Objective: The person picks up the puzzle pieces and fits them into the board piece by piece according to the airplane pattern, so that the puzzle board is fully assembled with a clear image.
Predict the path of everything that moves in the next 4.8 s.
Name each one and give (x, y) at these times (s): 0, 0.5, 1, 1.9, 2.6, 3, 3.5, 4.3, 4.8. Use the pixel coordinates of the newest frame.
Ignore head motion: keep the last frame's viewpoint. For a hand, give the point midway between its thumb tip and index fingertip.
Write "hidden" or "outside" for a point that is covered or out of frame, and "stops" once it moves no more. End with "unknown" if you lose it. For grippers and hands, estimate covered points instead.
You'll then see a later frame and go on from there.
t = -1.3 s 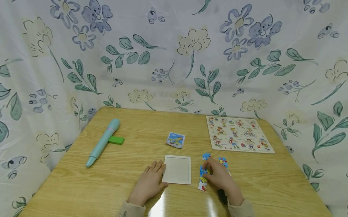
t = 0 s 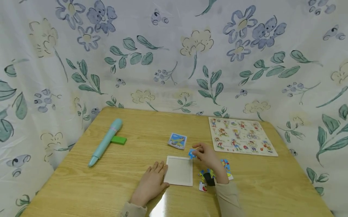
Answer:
blue sky corner puzzle piece: (192, 154) (173, 161) (171, 163) stops
blue sky edge puzzle piece: (208, 158) (208, 158) (208, 158) hidden (208, 158) (207, 160) (208, 161) (186, 158) (178, 162)
right hand: (189, 150) (170, 158) (168, 160) (195, 161) (206, 158) (206, 161) (207, 163) (186, 157) (178, 161)

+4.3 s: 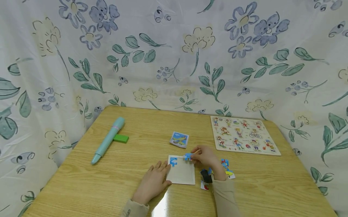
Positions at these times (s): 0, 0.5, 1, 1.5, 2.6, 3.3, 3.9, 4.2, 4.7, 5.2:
blue sky edge puzzle piece: (188, 157) (180, 160) (179, 160) (182, 162) stops
puzzle piece with red airplane tail: (225, 162) (225, 162) (225, 162) (225, 162) (226, 163) (225, 157) (203, 160) (192, 163) stops
right hand: (188, 155) (179, 159) (180, 158) (196, 153) (224, 165) (223, 159) (200, 156) (190, 160) (186, 161) (188, 160)

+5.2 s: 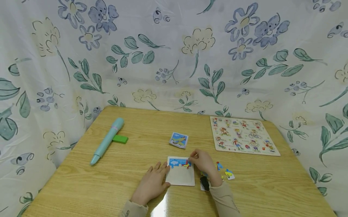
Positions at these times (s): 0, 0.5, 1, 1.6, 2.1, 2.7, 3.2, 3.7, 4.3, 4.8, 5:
blue and yellow airplane nose puzzle piece: (205, 173) (205, 173) (205, 173) (206, 168) (210, 166) (208, 160) (185, 159) (173, 169) stops
right hand: (187, 159) (199, 168) (200, 175) (201, 170) (205, 169) (203, 159) (182, 159) (171, 167) (172, 168) (187, 160) (202, 159)

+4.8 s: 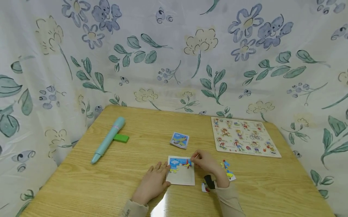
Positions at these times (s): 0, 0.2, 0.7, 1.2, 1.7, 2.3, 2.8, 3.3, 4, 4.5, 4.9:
yellow airplane body puzzle piece: (217, 172) (217, 172) (217, 171) (212, 167) (213, 165) (211, 165) (194, 165) (181, 171) stops
right hand: (188, 160) (203, 160) (216, 172) (210, 168) (212, 168) (209, 162) (193, 162) (179, 166) (178, 167) (194, 161) (218, 156)

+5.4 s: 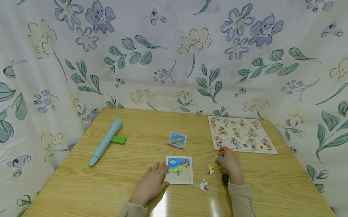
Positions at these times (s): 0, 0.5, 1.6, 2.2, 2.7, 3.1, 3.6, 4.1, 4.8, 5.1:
blue puzzle piece with wing tip: (219, 159) (219, 158) (190, 168) (187, 172) stops
right hand: (214, 155) (214, 158) (189, 164) (186, 169) (186, 169) (187, 169) (184, 170) (184, 170) (186, 168) (185, 167)

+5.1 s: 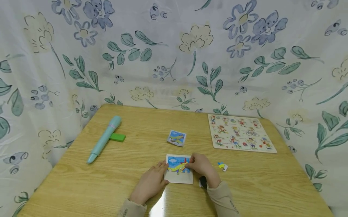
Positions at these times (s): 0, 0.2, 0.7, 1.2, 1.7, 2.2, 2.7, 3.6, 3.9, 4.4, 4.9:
white puzzle piece with red mark: (201, 183) (201, 183) (201, 183) (201, 183) (201, 183) (201, 183) (202, 182) (202, 164) (203, 162) stops
right hand: (184, 166) (185, 166) (184, 166) (184, 166) (197, 163) (204, 168) (199, 172) (201, 170) (199, 165) (201, 167) (200, 163)

